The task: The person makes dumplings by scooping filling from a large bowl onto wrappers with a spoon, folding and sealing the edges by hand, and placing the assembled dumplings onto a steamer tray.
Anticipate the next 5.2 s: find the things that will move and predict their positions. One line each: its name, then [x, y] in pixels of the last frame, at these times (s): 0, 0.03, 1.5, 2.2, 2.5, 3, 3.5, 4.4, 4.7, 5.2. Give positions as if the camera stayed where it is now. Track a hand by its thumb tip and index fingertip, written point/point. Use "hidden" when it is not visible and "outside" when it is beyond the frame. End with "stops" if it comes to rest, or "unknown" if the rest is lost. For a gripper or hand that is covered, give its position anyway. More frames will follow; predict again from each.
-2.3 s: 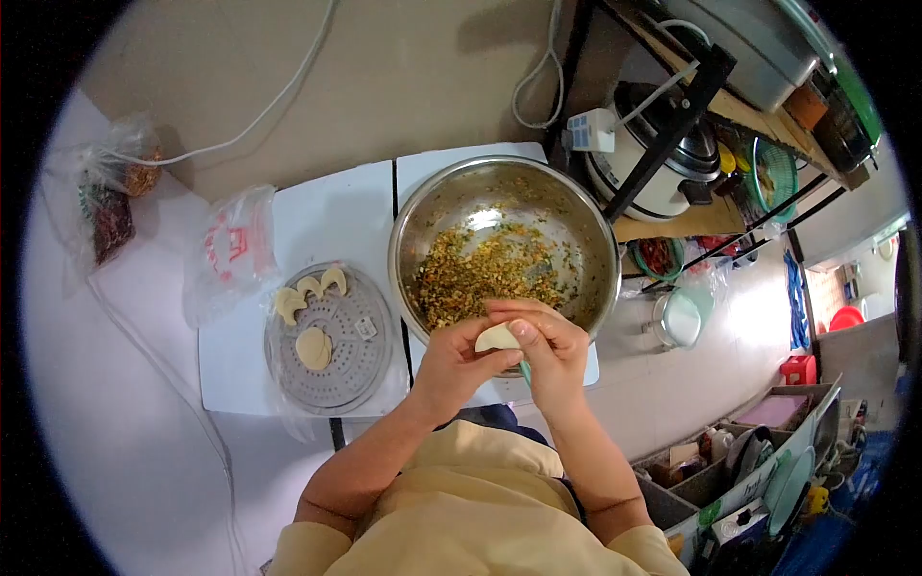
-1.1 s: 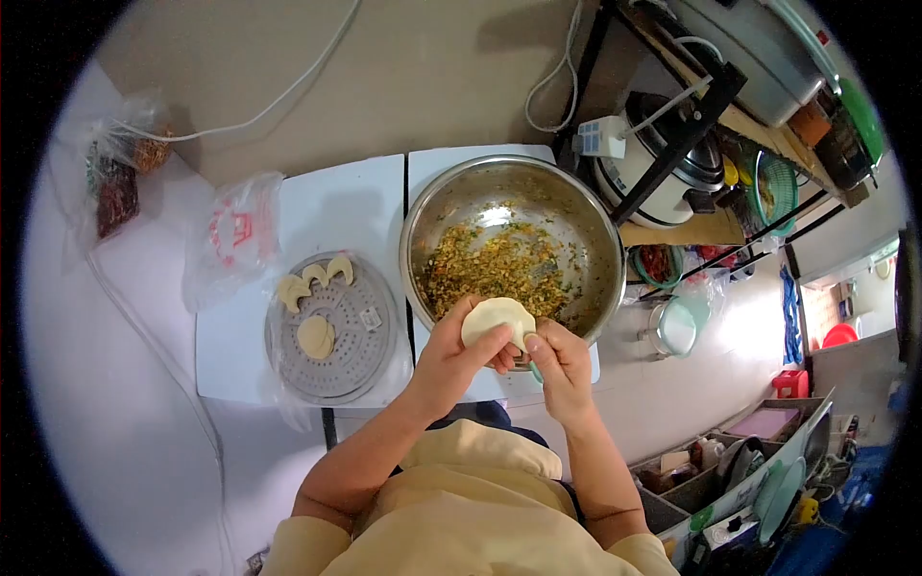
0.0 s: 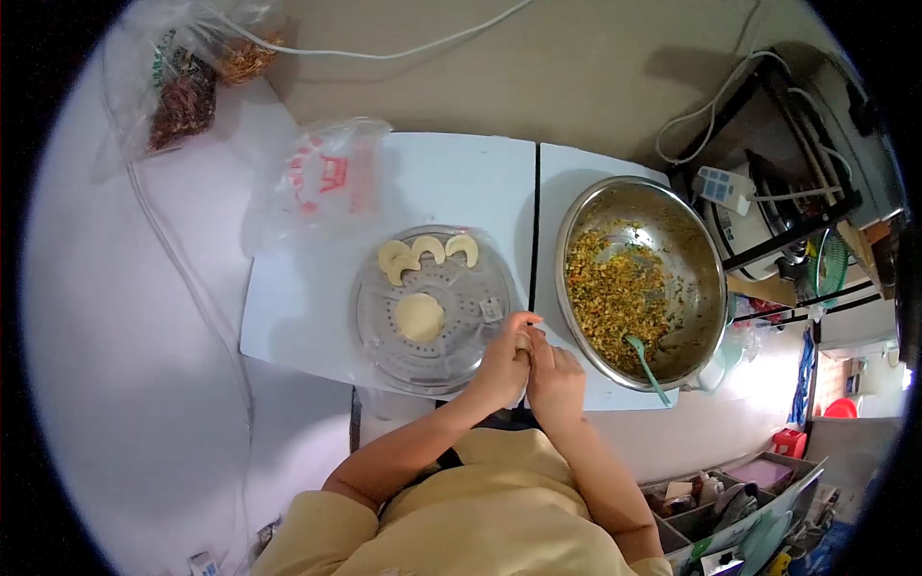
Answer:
crescent-shaped dumpling: [523, 343] [517, 339] [433, 269] stops
round dumpling wrapper: [416, 317] [416, 317] [416, 317] [430, 330] [421, 322] [423, 342] [395, 332] [385, 330] stops
round dumpling wrapper: hidden hidden hidden hidden [434, 330] [434, 330] [421, 338] [427, 336] [429, 354] [427, 358]
left hand: [532, 347]/[537, 323] [527, 344]/[533, 321] [408, 303]/[395, 298] [420, 329]/[419, 318] [425, 325]/[419, 313] [411, 334]/[411, 329] [381, 316]/[381, 306] [398, 323]/[437, 312] [409, 327]/[445, 325] [411, 336]/[441, 338]
right hand: [534, 353]/[533, 332] [530, 354]/[530, 331] [670, 381]/[662, 369] [691, 380]/[684, 368] [630, 389]/[622, 376] [439, 348]/[431, 314] [424, 344]/[434, 316] [437, 326]/[443, 303] [441, 348]/[434, 336] [441, 369]/[439, 363]

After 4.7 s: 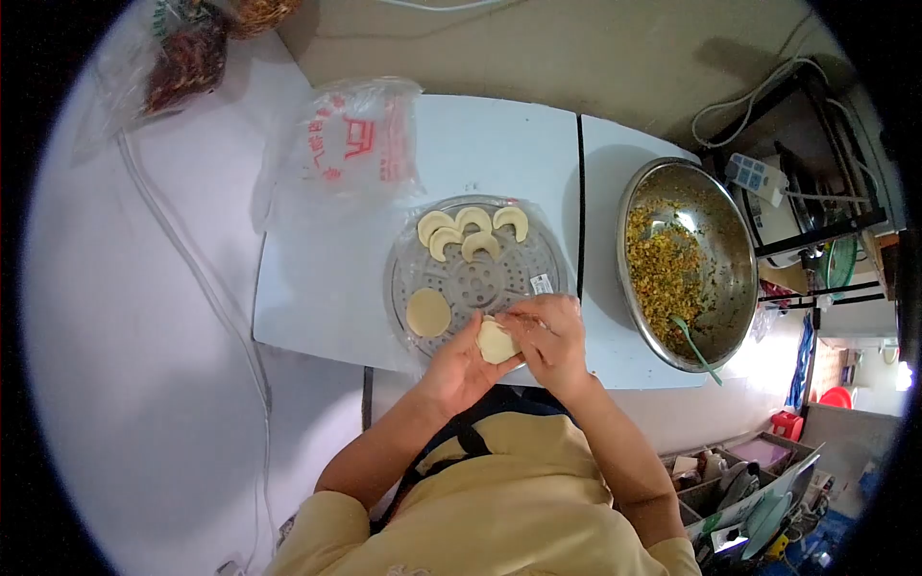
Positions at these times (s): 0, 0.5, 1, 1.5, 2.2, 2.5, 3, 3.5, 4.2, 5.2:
mint green plastic spoon: [694, 348] [694, 348] [694, 348] [694, 348] [694, 348] [694, 348] [700, 353] [724, 343] [711, 354] [696, 331]
round dumpling wrapper: [497, 340] [490, 344] [527, 325] stops
round dumpling wrapper: hidden hidden [464, 325] [484, 336] [541, 286] [537, 273] stops
round dumpling wrapper: hidden hidden [461, 312] [473, 345] [457, 311] [489, 319] [606, 323] [646, 343] [656, 326] [695, 310]
left hand: [473, 311]/[511, 307] [470, 319]/[502, 321] [433, 303]/[463, 300] [462, 315]/[483, 314] [440, 290]/[460, 290] [483, 295]/[493, 294] [600, 297]/[607, 300] [648, 323]/[647, 317] [655, 313]/[655, 300] [690, 288]/[701, 292]
right hand: [512, 333]/[507, 321] [511, 356]/[512, 350] [532, 313]/[530, 303] [488, 347]/[484, 331] [556, 290]/[556, 281] [659, 352]/[651, 351] [702, 373]/[712, 356] [737, 350]/[735, 346] [740, 355]/[725, 354] [697, 396]/[712, 372]

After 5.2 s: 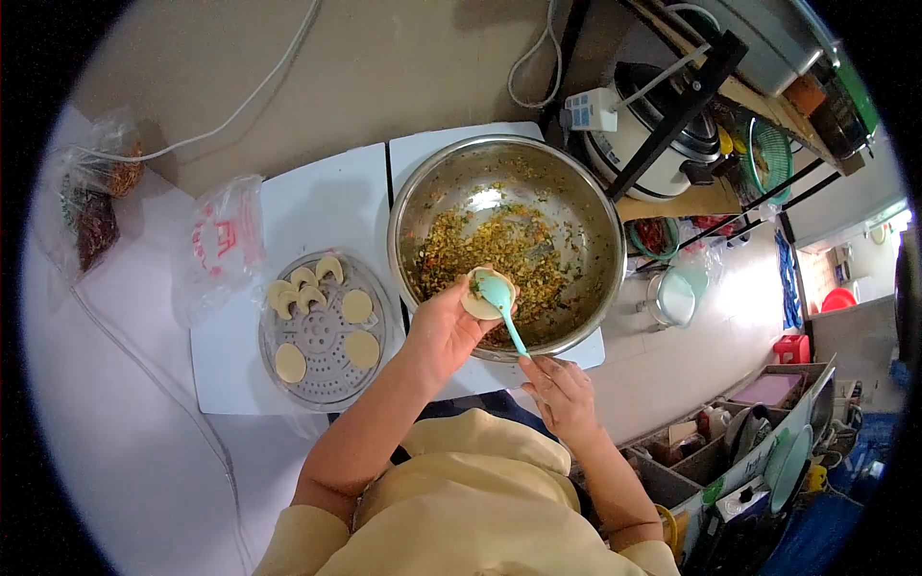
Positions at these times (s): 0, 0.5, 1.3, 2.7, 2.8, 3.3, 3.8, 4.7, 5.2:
mint green plastic spoon: [507, 315] [512, 322] [536, 326] hidden hidden hidden hidden [554, 351] [554, 351]
round dumpling wrapper: [487, 294] [488, 292] [496, 312] [522, 329] [525, 329] [530, 334] [532, 334] [530, 322] [533, 325]
left hand: [465, 274]/[495, 271] [462, 275]/[489, 270] [476, 291]/[504, 279] [529, 358]/[538, 294] [531, 359]/[541, 296] [536, 359]/[545, 309] [536, 348]/[549, 308] [525, 331]/[537, 306] [529, 329]/[542, 306]
right hand: [528, 388]/[526, 358] [532, 394]/[526, 367] [545, 357]/[546, 340] [538, 356]/[553, 330] [535, 356]/[549, 331] [541, 349]/[539, 324] [544, 353]/[555, 324] [550, 332]/[561, 305] [548, 334]/[555, 319]

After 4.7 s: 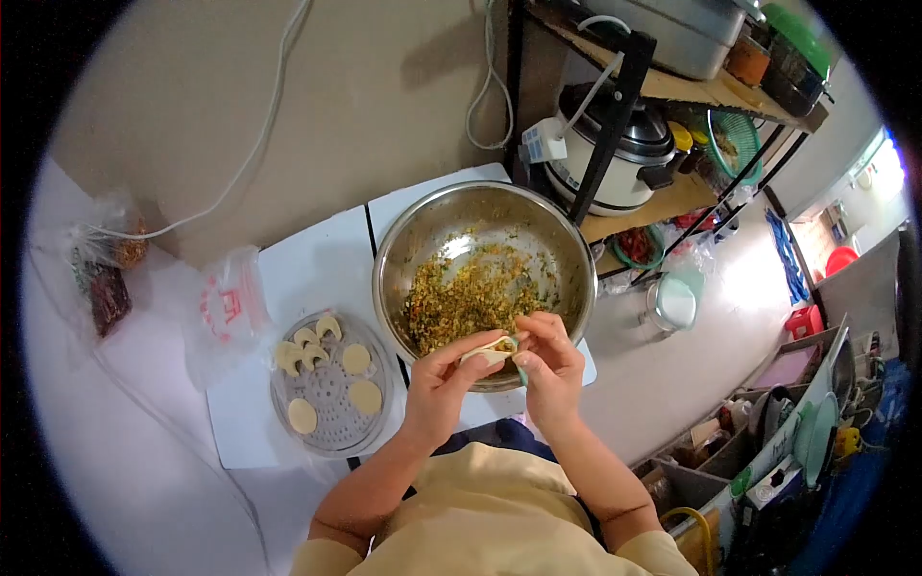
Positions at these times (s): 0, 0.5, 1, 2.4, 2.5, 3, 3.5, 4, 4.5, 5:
left hand: [489, 359]/[499, 335] [491, 357]/[503, 334] [484, 355]/[498, 340] [498, 363]/[490, 334] [501, 366]/[489, 323] [505, 362]/[489, 306] [505, 362]/[492, 313] [508, 361]/[515, 349] [498, 355]/[504, 348] [495, 355]/[501, 352]
right hand: [512, 357]/[518, 330] [511, 359]/[513, 344] [517, 351]/[518, 335] [508, 352]/[505, 336] [508, 353]/[506, 342] [501, 353]/[498, 342] [499, 351]/[494, 341] [505, 345]/[499, 330] [500, 338]/[497, 328] [498, 336]/[495, 331]

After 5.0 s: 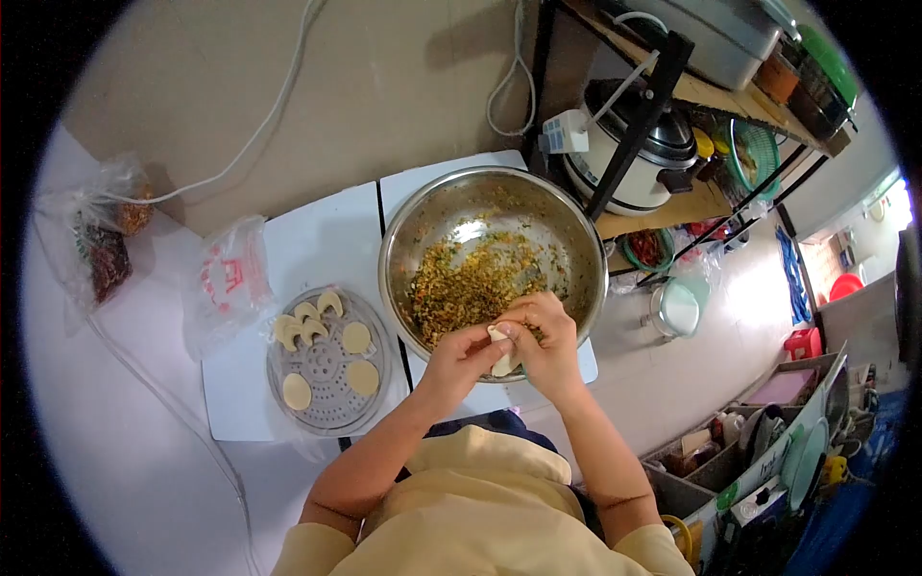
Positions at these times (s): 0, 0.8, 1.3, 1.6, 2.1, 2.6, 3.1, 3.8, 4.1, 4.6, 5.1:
round dumpling wrapper: [501, 350] [499, 367] [500, 369] [501, 358] [492, 350] [491, 340] [478, 335] [414, 375] [378, 368] [296, 360] [301, 351]
left hand: [500, 346]/[507, 343] [508, 354]/[511, 363] [501, 358]/[509, 360] [500, 356]/[508, 358] [499, 363]/[508, 346] [491, 351]/[500, 337] [477, 340]/[490, 337] [417, 382]/[425, 347] [384, 382]/[385, 355] [292, 367]/[287, 353] [292, 370]/[280, 363]
right hand: [506, 327]/[503, 322] [506, 338]/[504, 334] [498, 335]/[492, 337] [501, 327]/[489, 328] [503, 328]/[483, 325] [530, 335]/[524, 343] [503, 348]/[504, 366] [422, 371]/[419, 368] [381, 369]/[374, 354] [384, 395]/[377, 374] [405, 406]/[396, 390]

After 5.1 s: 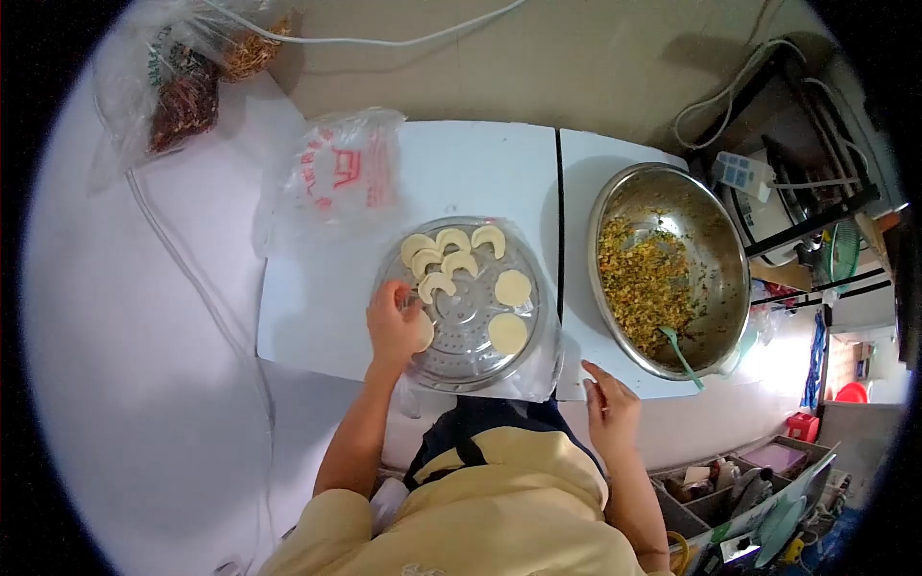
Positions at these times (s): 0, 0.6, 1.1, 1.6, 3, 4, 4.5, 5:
mint green plastic spoon: [681, 356] [681, 356] [681, 356] [665, 335] [667, 327] [706, 358] [673, 365] [697, 351]
round dumpling wrapper: [422, 331] [416, 334] [508, 337] [612, 342] [675, 303] [665, 312] [654, 317] [652, 324]
left hand: [418, 304]/[405, 291] [412, 331]/[398, 319] [485, 329]/[481, 319] [590, 321]/[599, 313] [661, 279]/[678, 281] [670, 314]/[673, 292] [645, 288]/[655, 290] [645, 303]/[656, 296]
right hand: [589, 384]/[586, 366] [750, 377]/[745, 362] [688, 381]/[694, 361] [697, 349]/[689, 340] [675, 395]/[689, 372] [741, 383]/[730, 372] [709, 378]/[699, 369] [740, 372]/[724, 363]

